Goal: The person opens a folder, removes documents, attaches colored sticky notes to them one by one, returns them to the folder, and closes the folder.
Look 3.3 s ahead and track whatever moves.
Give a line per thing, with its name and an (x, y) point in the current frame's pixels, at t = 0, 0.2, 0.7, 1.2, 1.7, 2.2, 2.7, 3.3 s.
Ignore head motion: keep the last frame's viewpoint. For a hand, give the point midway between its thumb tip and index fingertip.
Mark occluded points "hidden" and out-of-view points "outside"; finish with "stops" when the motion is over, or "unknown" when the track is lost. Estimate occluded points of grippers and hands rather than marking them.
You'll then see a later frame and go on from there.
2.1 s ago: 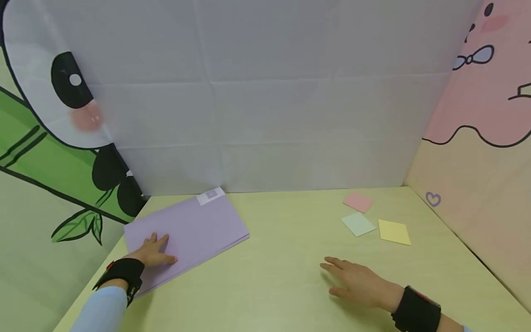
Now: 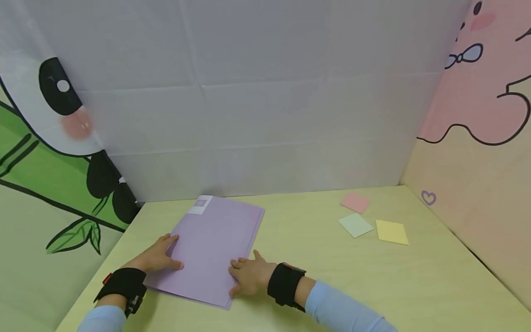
purple folder: (212, 249) (214, 249) (228, 251) (250, 252) (269, 252) (287, 255) (294, 258) (296, 258)
left hand: (175, 250) (178, 251) (189, 258) (211, 266) (233, 268) (250, 271) (257, 275) (259, 274)
right hand: (222, 280) (228, 279) (249, 275) (285, 274) (305, 275) (315, 272) (323, 276) (325, 275)

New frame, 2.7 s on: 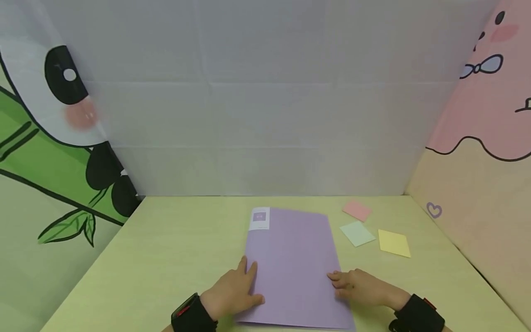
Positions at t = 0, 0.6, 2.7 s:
left hand: (253, 281) (255, 280) (273, 297)

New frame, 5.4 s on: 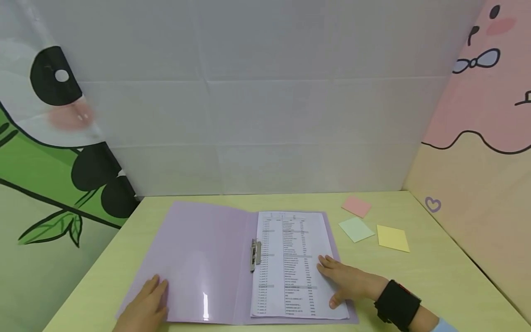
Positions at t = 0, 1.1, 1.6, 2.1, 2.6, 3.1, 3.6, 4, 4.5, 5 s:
purple folder: (241, 265) (245, 267) (246, 269) (246, 269) (246, 272) (242, 279) stops
stack of printed documents: (296, 264) (296, 264) (299, 264) (299, 264) (300, 267) (299, 276) stops
left hand: (164, 292) (230, 245) (232, 251) (233, 252) (232, 253) (230, 259) (240, 254) (249, 260) stops
right hand: (315, 284) (314, 284) (312, 277) (314, 243) (314, 246) (314, 262) stops

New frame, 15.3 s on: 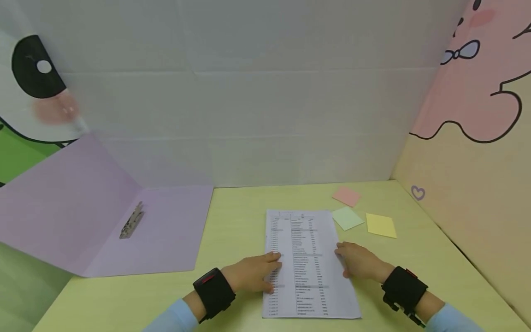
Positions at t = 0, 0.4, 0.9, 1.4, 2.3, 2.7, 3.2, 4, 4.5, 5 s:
stack of printed documents: (305, 263) (289, 268) (282, 269) stops
green sticky note pad: (348, 218) (348, 218) (348, 218) (348, 218) (343, 217) (344, 218) (332, 217) (274, 252) (270, 259) (262, 254)
left hand: (271, 276) (254, 282) (245, 284) (252, 274) (252, 289) (252, 291) (253, 284) (263, 226) (263, 224) (256, 215)
right hand: (332, 262) (318, 263) (309, 264) (330, 216) (335, 213) (336, 217) (326, 212) (269, 241) (265, 258) (269, 279)

